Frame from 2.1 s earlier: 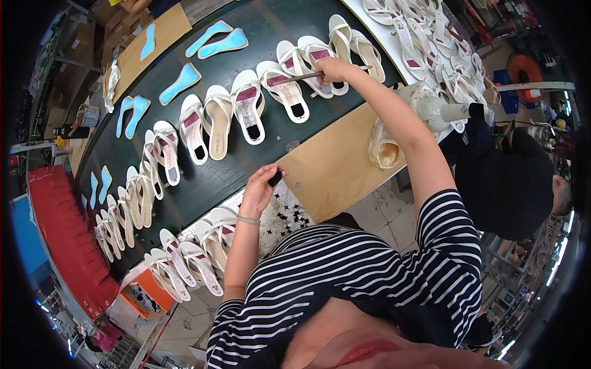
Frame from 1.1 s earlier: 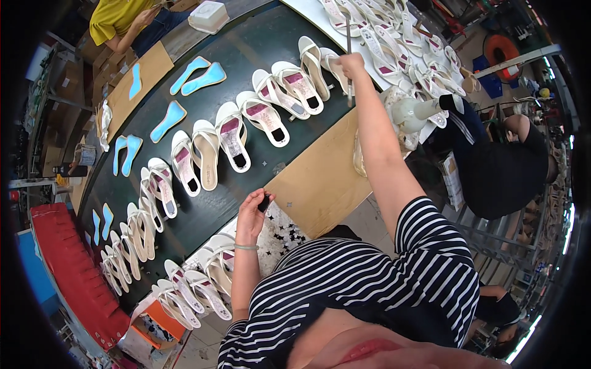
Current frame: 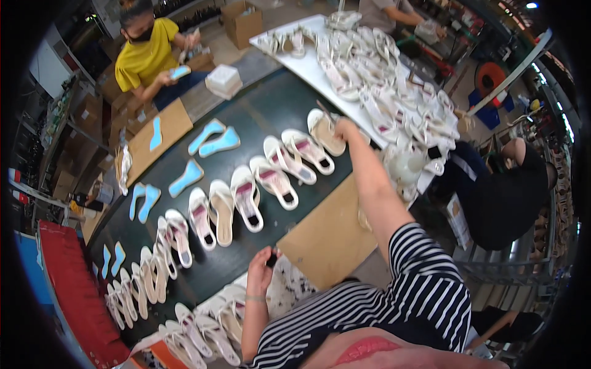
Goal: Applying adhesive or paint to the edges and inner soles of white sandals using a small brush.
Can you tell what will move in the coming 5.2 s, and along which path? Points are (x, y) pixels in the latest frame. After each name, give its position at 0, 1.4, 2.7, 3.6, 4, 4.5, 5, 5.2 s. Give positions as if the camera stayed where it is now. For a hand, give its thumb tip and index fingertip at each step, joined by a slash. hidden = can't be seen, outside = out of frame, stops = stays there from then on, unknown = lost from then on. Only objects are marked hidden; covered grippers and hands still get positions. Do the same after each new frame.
long-handled glue brush: (332, 118) (284, 257) (262, 288) (231, 300) (242, 285) (289, 299) (284, 298) (291, 295)
small black heel pad: (272, 260) (285, 283) stops
white sandal with purple-patched sole: (235, 301) (235, 301) (255, 301) (262, 294) (271, 301) (268, 294) (264, 297) (266, 292)
white sandal with tan insole: (225, 318) (225, 318) (225, 318) (236, 319) (243, 311) (245, 304) (230, 308) (226, 307)
left hand: (267, 252)/(270, 249) (282, 297)/(276, 291) (212, 354)/(213, 351) (225, 342)/(227, 338) (226, 348)/(221, 342) (244, 319)/(243, 310) (221, 316)/(235, 313) (214, 315)/(231, 312)
right hand: (335, 140)/(338, 136) (281, 266)/(281, 268) (261, 298)/(260, 294) (238, 309)/(243, 307) (252, 297)/(256, 297) (285, 307)/(290, 307) (278, 307)/(285, 309) (283, 303)/(291, 308)

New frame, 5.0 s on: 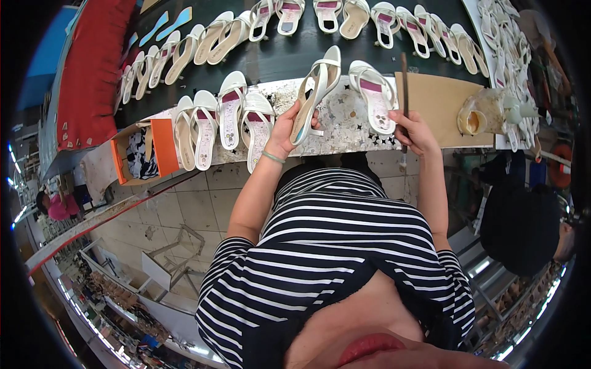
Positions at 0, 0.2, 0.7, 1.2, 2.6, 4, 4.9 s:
long-handled glue brush: (404, 106) (427, 100) (452, 99) (447, 114) (377, 75) (330, 104) (306, 90)
white sandal with purple-patched sole: (375, 98) (393, 87) (421, 83) (430, 94) hidden (410, 106) (410, 106)
white sandal with tan insole: (314, 96) (322, 85) (349, 74) (374, 66) (395, 88) (354, 103) (354, 103)
white sandal with purple-patched sole: (258, 131) (258, 131) (258, 131) (258, 131) (258, 131) (260, 138) (268, 124)
left hand: (295, 100)/(317, 103) (297, 87)/(326, 92) (312, 69)/(352, 81) (331, 58)/(375, 72) (357, 68)/(389, 82) (268, 144)/(272, 136) (286, 140)/(270, 115)
right hand: (391, 112)/(391, 123) (412, 105)/(411, 118) (440, 102)/(436, 114) (436, 114)/(435, 123) (398, 89)/(398, 83) (326, 120)/(319, 120) (295, 105)/(292, 102)

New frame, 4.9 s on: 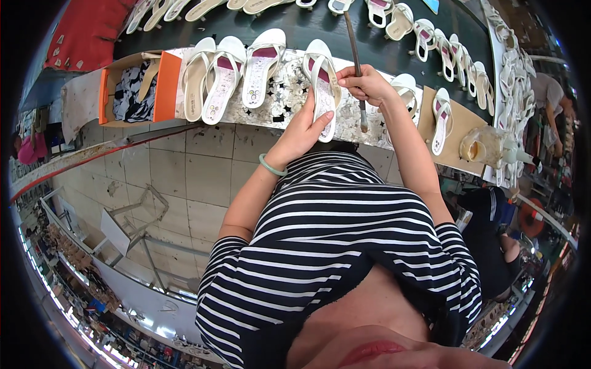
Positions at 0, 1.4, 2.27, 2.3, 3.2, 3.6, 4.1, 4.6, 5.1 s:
long-handled glue brush: (356, 72) (312, 65) (293, 56) (293, 56) (280, 70) (284, 70) (299, 65) (304, 65) (410, 60)
white sandal with purple-patched sole: (322, 90) (335, 102) stops
white sandal with purple-patched sole: (261, 68) (273, 82) (275, 89) (275, 89) (291, 93) stops
white sandal with purple-patched sole: (223, 81) (223, 81) (223, 81) (223, 81) (223, 82) (244, 83) (256, 81) (264, 82) (372, 67)
left hand: (331, 114)/(315, 84) (288, 121)/(262, 102) (260, 118)/(267, 108) (259, 119)/(267, 108) (217, 110)/(214, 110) (256, 127)/(238, 120) (279, 131)/(255, 117) (285, 134)/(260, 121) (208, 96)/(181, 98)
right hand: (340, 83)/(336, 79) (296, 68)/(294, 69) (272, 63)/(280, 67) (272, 64)/(280, 67) (264, 74)/(262, 79) (263, 71)/(265, 72) (281, 69)/(278, 69) (284, 71)/(282, 71) (392, 75)/(392, 68)

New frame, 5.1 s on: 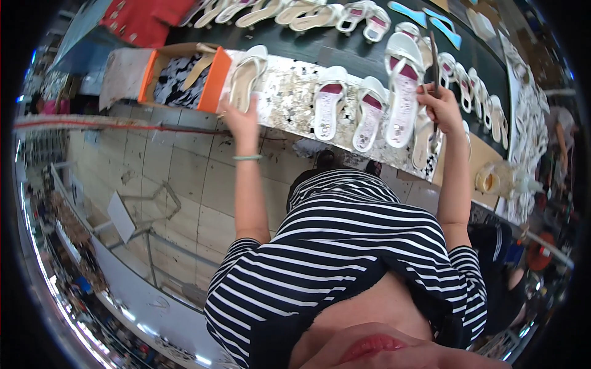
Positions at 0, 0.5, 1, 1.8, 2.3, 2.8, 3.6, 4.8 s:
long-handled glue brush: (435, 85) (491, 172) (487, 199) (408, 101) (403, 103) (404, 104) (524, 209) (509, 201)
white sandal with purple-patched sole: (368, 114) (368, 114) (368, 114) (270, 87) (267, 83) stops
white sandal with purple-patched sole: (328, 103) (328, 103) (328, 103) (242, 95) hidden hidden (252, 75) (252, 75)
white sandal with purple-patched sole: (403, 90) (467, 166) (471, 190) (387, 113) (383, 119) (383, 119) (376, 117) (419, 94)
white sandal with tan insole: (246, 81) (270, 73) (362, 88) (254, 66) (241, 63) (270, 65) (365, 100) (365, 100)
left hand: (253, 97)/(226, 94) (263, 85)/(274, 86) (357, 95)/(361, 91) (248, 78)/(248, 69) (234, 74)/(238, 67) (266, 77)/(261, 69) (371, 135)/(367, 119) (447, 108)/(445, 95)
right hand: (420, 97)/(419, 92) (475, 182)/(476, 177) (472, 205)/(475, 201) (402, 121)/(403, 117) (398, 124)/(398, 122) (397, 125)/(397, 122) (533, 213)/(528, 196) (506, 189)/(502, 189)

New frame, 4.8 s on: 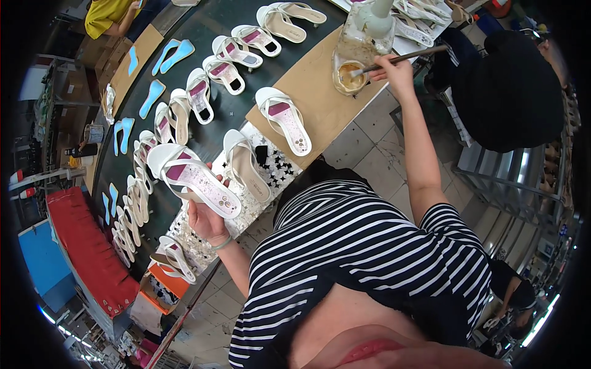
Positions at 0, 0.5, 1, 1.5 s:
long-handled glue brush: (397, 60) (410, 83) (424, 79) (264, 153)
white sandal with purple-patched sole: (196, 180) (184, 170) (215, 134) (222, 145)
left hand: (191, 200)/(191, 171) (191, 187)/(182, 162) (224, 165)/(213, 124) (235, 178)/(213, 123)
right hand: (377, 57)/(376, 63) (400, 71)/(395, 74) (461, 87)/(431, 65) (233, 149)/(224, 141)

